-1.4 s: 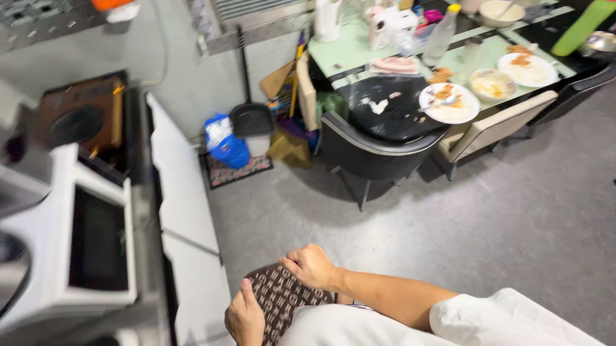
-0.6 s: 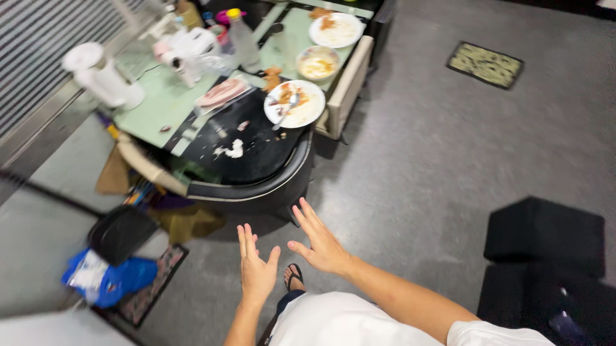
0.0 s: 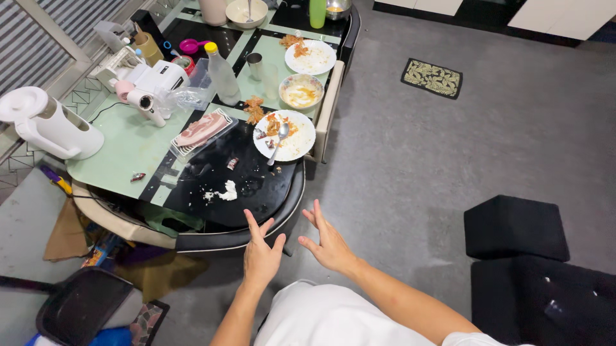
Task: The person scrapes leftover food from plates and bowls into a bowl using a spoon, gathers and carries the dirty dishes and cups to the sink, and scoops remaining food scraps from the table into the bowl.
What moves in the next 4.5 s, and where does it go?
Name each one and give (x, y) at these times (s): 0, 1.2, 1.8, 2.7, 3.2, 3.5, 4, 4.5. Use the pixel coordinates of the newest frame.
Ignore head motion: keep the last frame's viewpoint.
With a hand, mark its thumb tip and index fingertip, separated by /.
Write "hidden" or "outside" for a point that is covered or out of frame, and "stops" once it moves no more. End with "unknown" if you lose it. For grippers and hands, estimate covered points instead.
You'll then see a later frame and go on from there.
clear plastic bag: (183, 98) (183, 98) (201, 83) (171, 151) (163, 181) (181, 201) (164, 189) (149, 208)
left hand: (283, 236)/(242, 209) (223, 135)/(185, 124) (220, 127)/(194, 121) (140, 148)/(128, 149) (152, 172)/(162, 175) (163, 175)/(169, 179) (96, 177)/(106, 182) (81, 206)/(89, 208)
right hand: (301, 240)/(320, 200) (216, 103)/(214, 93) (200, 76)/(197, 71) (186, 138)/(191, 141) (170, 202)/(164, 192) (197, 204)/(192, 199) (202, 181)/(200, 181) (185, 199)/(185, 201)

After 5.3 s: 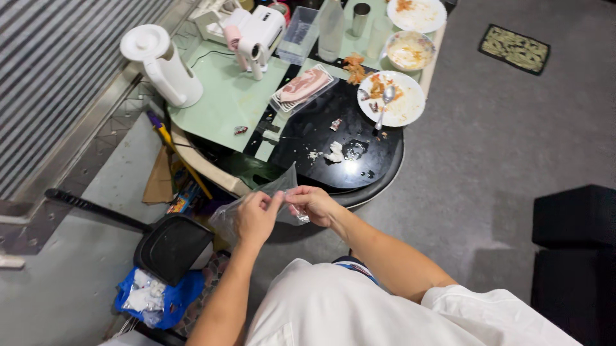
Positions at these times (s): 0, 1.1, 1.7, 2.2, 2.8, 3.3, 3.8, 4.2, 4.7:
clear plastic bag: (265, 205) (310, 188) (324, 147) (318, 151) (316, 162) (306, 150) (301, 164) (294, 154) (300, 185)
crumpled white tissue: (334, 152) (334, 152) (334, 152) (334, 152) (334, 152) (334, 152) (334, 152) (334, 152) (363, 164)
small candy wrapper: (336, 124) (336, 124) (336, 124) (336, 124) (358, 126) (305, 168) (300, 180) (290, 176) (290, 198)
small candy wrapper: (241, 130) (241, 130) (241, 130) (241, 130) (241, 130) (241, 130) (289, 125) (292, 156) (292, 190)
left hand: (280, 196)/(269, 204) (308, 204)/(305, 203) (320, 161)/(317, 158) (307, 162)/(295, 153) (304, 173)/(294, 158) (299, 165)/(288, 151) (291, 173)/(281, 158) (291, 171)/(280, 154) (292, 197)/(281, 177)
right hand: (288, 197)/(289, 197) (321, 165)/(316, 170) (337, 150)/(334, 125) (337, 153)/(327, 133) (362, 117)/(360, 117) (312, 137)/(305, 129) (300, 132)/(294, 126) (309, 164)/(303, 162) (365, 160)/(365, 153)

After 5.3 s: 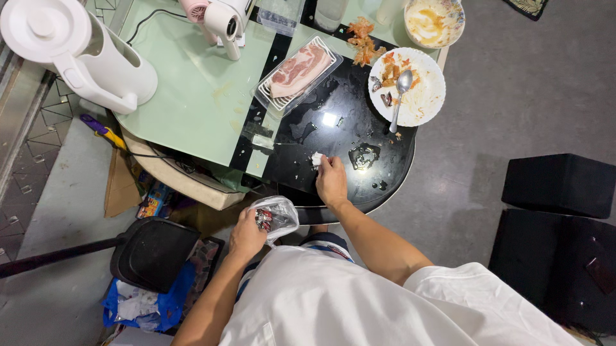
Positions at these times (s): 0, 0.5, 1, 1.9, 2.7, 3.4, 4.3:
clear plastic bag: (275, 217) (285, 215) (285, 213) (290, 211) (294, 207) (305, 198) (307, 191)
crumpled white tissue: (317, 160) (304, 155) (299, 163) (326, 159) (314, 152) (374, 124) (346, 153)
left hand: (262, 230)/(253, 207) (270, 225)/(264, 201) (270, 225)/(265, 203) (275, 222)/(271, 198) (278, 217)/(274, 194) (285, 210)/(283, 186) (287, 203)/(281, 179)
right hand: (320, 166)/(321, 158) (312, 157)/(306, 152) (306, 180)/(299, 173) (334, 169)/(323, 160) (316, 159)/(313, 154) (375, 130)/(375, 123) (349, 161)/(345, 157)

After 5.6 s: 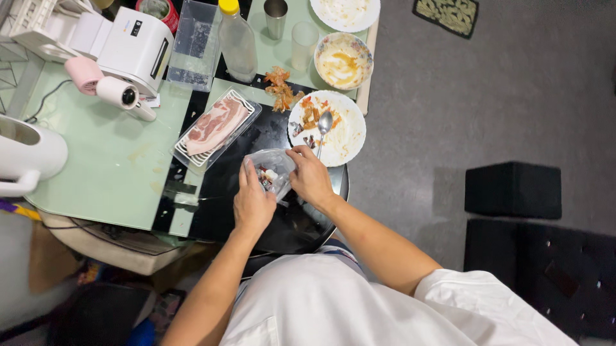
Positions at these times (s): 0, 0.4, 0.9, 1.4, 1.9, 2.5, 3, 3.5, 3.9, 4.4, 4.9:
clear plastic bag: (270, 172) (264, 163) (252, 173) stops
white plate: (327, 128) (327, 128) (327, 128) (327, 128) (328, 128) (337, 139) (358, 112) (398, 77) (421, 64) (419, 60) (422, 53)
metal spoon: (322, 133) (322, 133) (322, 133) (331, 131) (338, 138) (347, 129) (341, 109) (393, 60) (404, 56) (411, 54) (399, 53)
crumpled white tissue: (270, 175) (260, 173) (254, 177) stops
left hand: (270, 194)/(246, 159) (277, 175)/(256, 150) (305, 185)/(295, 183) (298, 171)/(292, 169) (305, 168)/(298, 168) (299, 180)/(293, 172) (312, 145)/(312, 137) (336, 120)/(333, 116) (348, 113)/(343, 112) (343, 114)/(339, 113) (348, 110)/(343, 108)
right hand: (295, 173)/(288, 154) (290, 167)/(280, 151) (329, 159)/(328, 157) (313, 177)/(314, 170) (347, 166)/(344, 169) (372, 142)/(366, 144) (357, 128)/(353, 123) (398, 83)/(393, 82) (403, 77)/(399, 76) (408, 78)/(403, 76) (400, 76)/(394, 75)

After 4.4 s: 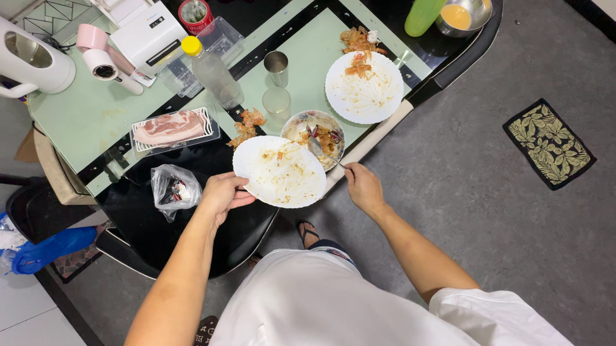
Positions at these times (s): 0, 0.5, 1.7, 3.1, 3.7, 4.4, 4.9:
white plate: (279, 172) (282, 168) (279, 164) (268, 160) (269, 163) (277, 169) (282, 172)
metal spoon: (325, 155) (302, 150) (290, 165) (322, 172) (320, 159) (329, 150) (296, 164)
left hand: (245, 179)/(251, 175) (249, 178)/(255, 172) (247, 175)/(253, 168) (237, 174)/(242, 166) (239, 175)/(244, 168) (247, 181)/(253, 174) (251, 185)/(257, 177)
right hand: (344, 172)/(344, 167) (330, 167)/(330, 163) (325, 182)/(324, 177) (347, 185)/(345, 179) (342, 179)/(341, 174) (347, 168)/(346, 163) (334, 174)/(333, 169)

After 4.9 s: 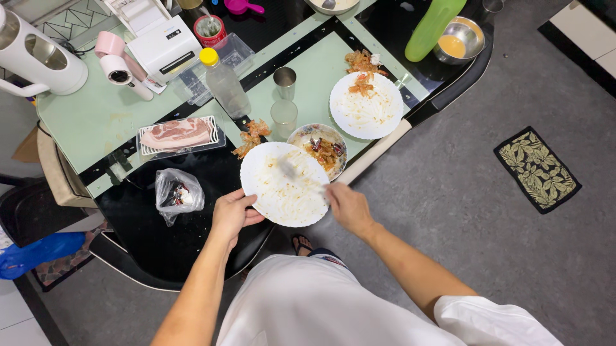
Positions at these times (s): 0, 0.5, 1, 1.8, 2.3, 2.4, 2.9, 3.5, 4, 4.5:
white plate: (285, 184) (278, 185) (255, 197) (246, 217) (241, 220) (237, 222) (234, 217) (255, 204) stops
white plate: (366, 105) (366, 105) (366, 105) (366, 105) (366, 105) (366, 105) (366, 105) (366, 105) (364, 108) (363, 133)
metal spoon: (300, 177) (317, 176) (305, 200) (321, 168) (318, 163) (309, 182) (328, 165) (386, 131) (419, 137) (408, 116)
left hand: (253, 196)/(259, 189) (248, 198)/(253, 190) (228, 220)/(231, 212) (224, 241)/(227, 232) (222, 248)/(223, 240) (219, 249)/(221, 242) (227, 249)/(212, 242) (354, 162)/(348, 158) (367, 135)/(358, 132) (351, 165)/(342, 158)
right hand: (334, 189)/(333, 184) (338, 201)/(333, 192) (340, 210)/(339, 206) (340, 189)/(341, 185) (335, 188)/(336, 182) (329, 195)/(329, 190) (344, 184)/(338, 189) (406, 149)/(397, 153) (441, 155)/(433, 158) (440, 130)/(434, 127)

